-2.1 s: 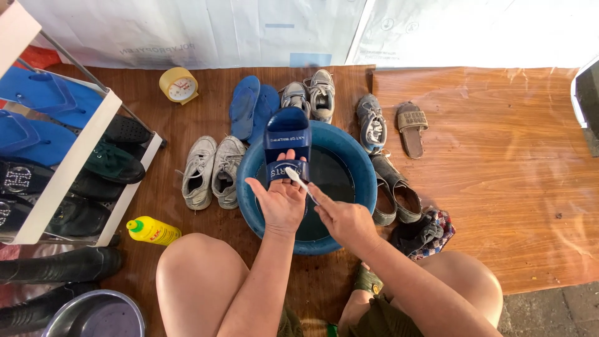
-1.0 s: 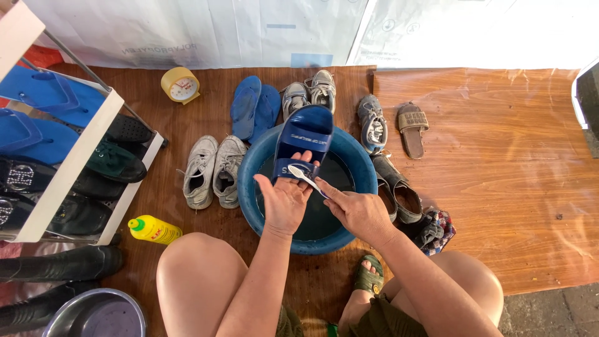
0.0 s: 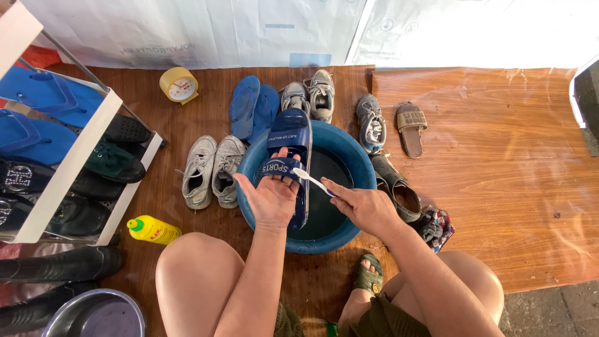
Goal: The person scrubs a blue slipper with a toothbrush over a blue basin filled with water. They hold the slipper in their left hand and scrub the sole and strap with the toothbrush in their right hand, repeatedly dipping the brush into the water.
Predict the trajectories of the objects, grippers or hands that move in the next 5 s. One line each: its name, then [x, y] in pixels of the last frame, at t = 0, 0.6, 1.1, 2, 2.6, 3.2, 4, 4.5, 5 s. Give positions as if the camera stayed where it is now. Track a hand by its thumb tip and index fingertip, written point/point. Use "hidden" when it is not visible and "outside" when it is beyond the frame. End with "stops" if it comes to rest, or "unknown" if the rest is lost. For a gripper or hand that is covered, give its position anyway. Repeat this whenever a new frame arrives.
navy blue slide slipper: [289, 159] [302, 167] [293, 166] [297, 170] [290, 165] [289, 166] [286, 170] [285, 177] [293, 180]
white and purple toothbrush: [315, 183] [316, 176] [310, 185] [305, 190] [309, 187] [312, 186] [345, 188] [319, 208] [323, 183]
left hand: [233, 176]/[275, 152] [246, 175]/[290, 158] [240, 175]/[273, 161] [247, 167]/[277, 169] [243, 170]/[275, 156] [252, 166]/[271, 155] [258, 169]/[269, 158] [255, 172]/[269, 165] [272, 174]/[277, 169]
right hand: [338, 200]/[325, 178] [336, 195]/[325, 174] [330, 203]/[318, 182] [327, 204]/[315, 183] [330, 204]/[318, 181] [330, 204]/[320, 180] [360, 195]/[350, 188] [332, 212]/[328, 212] [357, 187]/[337, 183]

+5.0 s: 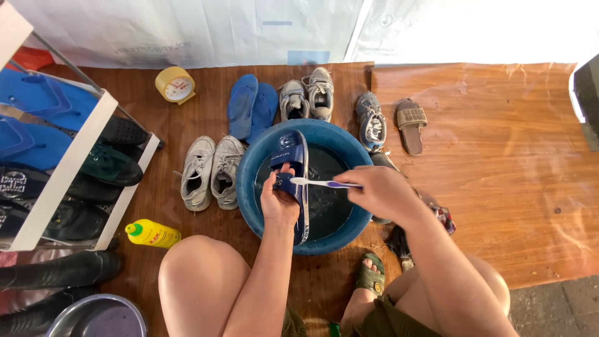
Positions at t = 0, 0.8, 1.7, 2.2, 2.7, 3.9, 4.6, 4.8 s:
navy blue slide slipper: [292, 180] [310, 183] [306, 184] [308, 179] [310, 179] [304, 177] [299, 174] [299, 179]
white and purple toothbrush: [323, 183] [327, 182] [326, 193] [330, 192] [334, 171] [317, 171] [347, 164] [327, 194]
left hand: [271, 174]/[276, 168] [290, 173]/[294, 168] [276, 171]/[291, 170] [279, 169]/[293, 167] [292, 175]/[296, 166] [304, 183]/[295, 168] [293, 185]/[290, 165] [300, 190]/[297, 166]
right hand: [357, 187]/[337, 182] [353, 176]/[338, 175] [353, 183]/[340, 184] [356, 184]/[343, 184] [361, 174]/[349, 170] [325, 190]/[326, 191] [345, 190]/[349, 187] [337, 205]/[338, 207]

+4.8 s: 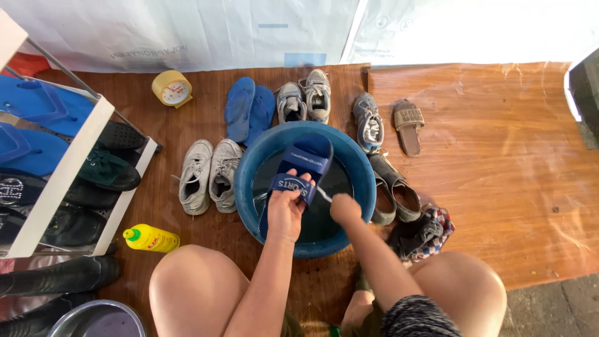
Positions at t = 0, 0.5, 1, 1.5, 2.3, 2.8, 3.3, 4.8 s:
navy blue slide slipper: [296, 183] [293, 181] [293, 185] [304, 188] [309, 191] [304, 187] [305, 186] [308, 178]
white and purple toothbrush: [325, 196] [312, 207] [348, 168] [332, 194] [334, 192] [333, 182] [330, 182] [324, 180]
left hand: [297, 193]/[293, 170] [299, 196]/[298, 170] [280, 182]/[288, 174] [280, 175]/[302, 174] [276, 177]/[317, 177] [332, 206]/[336, 196] [340, 206]/[332, 208] [292, 181]/[304, 160]
right hand: [335, 207]/[336, 208] [316, 213]/[317, 208] [361, 177]/[364, 175] [361, 188]/[341, 185] [362, 189]/[349, 186] [362, 183]/[349, 180] [358, 184]/[344, 180] [353, 183]/[337, 175]

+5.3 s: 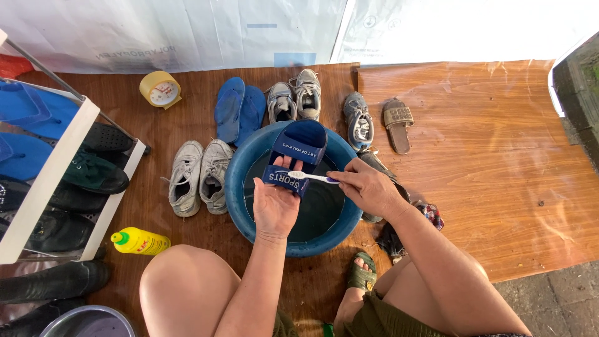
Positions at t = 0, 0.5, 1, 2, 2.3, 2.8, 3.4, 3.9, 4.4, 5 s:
navy blue slide slipper: [292, 168] [289, 174] [293, 178] [290, 185] [291, 186] [289, 186] [292, 187] [283, 192] stops
white and purple toothbrush: [317, 177] [324, 155] [336, 145] [329, 160] [324, 169] [321, 171] [323, 166] [318, 177] [333, 167] [325, 173]
left hand: [252, 177]/[277, 156] [259, 178]/[277, 160] [261, 177]/[284, 161] [272, 179]/[291, 161] [273, 179]/[297, 161] [266, 177]/[289, 162] [277, 180]/[301, 169] [323, 203]/[313, 180] [319, 193]/[316, 176] [322, 196]/[322, 181]
right hand: [343, 184]/[330, 174] [349, 169]/[338, 155] [357, 160]/[351, 146] [354, 169]/[344, 161] [351, 173]/[335, 166] [349, 175]/[334, 168] [349, 170]/[336, 163] [346, 176]/[331, 172] [361, 171]/[347, 164] [352, 173]/[340, 171]

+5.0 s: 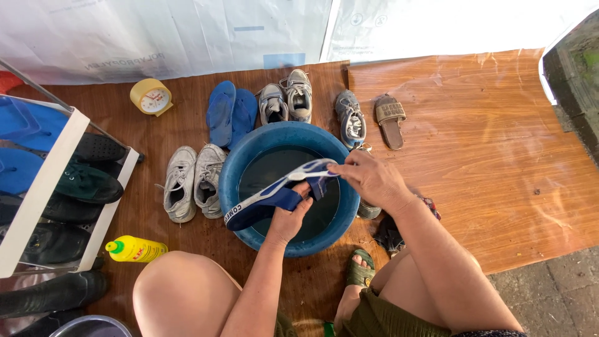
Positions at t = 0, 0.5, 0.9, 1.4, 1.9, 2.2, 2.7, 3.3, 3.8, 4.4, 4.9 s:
white and purple toothbrush: [316, 174] [334, 158] [337, 151] [333, 154] [331, 153] [337, 150] [328, 155] [332, 153] [334, 148] [331, 165] [338, 144]
left hand: [315, 197]/[315, 182] [301, 192]/[302, 177] [295, 189]/[294, 171] [291, 188]/[291, 171] [280, 185]/[286, 169] [268, 181]/[273, 163] [287, 185]/[293, 173] [266, 180]/[270, 163] [280, 182]/[287, 167] [261, 179]/[265, 163] [269, 181]/[275, 165]
right hand: [343, 173]/[331, 171] [358, 163]/[344, 155] [360, 161]/[348, 150] [356, 162]/[345, 151] [354, 160]/[344, 149] [360, 160]/[351, 148] [352, 161]/[342, 152] [358, 160]/[348, 150] [359, 156]/[348, 146] [353, 171]/[345, 162] [358, 159]/[353, 147]

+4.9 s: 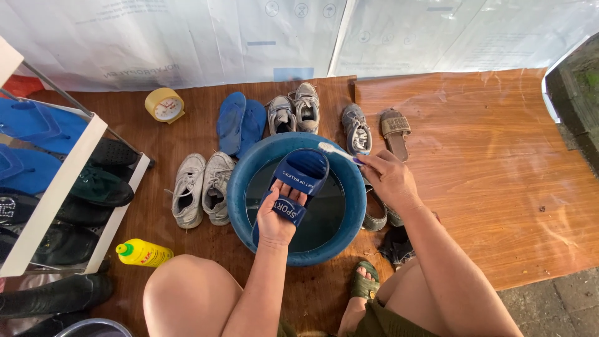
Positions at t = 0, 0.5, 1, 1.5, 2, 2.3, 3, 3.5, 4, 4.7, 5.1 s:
navy blue slide slipper: [293, 195] [286, 196] [275, 200] [294, 201] [300, 203] [295, 200] [300, 202] [300, 203] [297, 203] stops
white and purple toothbrush: [343, 154] [320, 212] [351, 191] [336, 190] [334, 181] [337, 192] [335, 177] [334, 177] stops
left hand: [275, 189]/[282, 173] [264, 187]/[283, 170] [262, 184]/[277, 171] [265, 182]/[298, 176] [278, 183]/[312, 182] [261, 182]/[295, 175] [283, 183]/[314, 182] [285, 184]/[314, 181] [287, 183]/[313, 181] [265, 181]/[298, 174] [274, 184]/[306, 178]
right hand: [362, 169]/[358, 158] [327, 212]/[333, 214] [375, 192]/[366, 193] [361, 193]/[354, 188] [356, 188]/[352, 182] [361, 195]/[356, 192] [356, 181]/[351, 177] [357, 184]/[351, 178] [354, 183]/[348, 177] [358, 188]/[342, 182] [359, 185]/[341, 178]

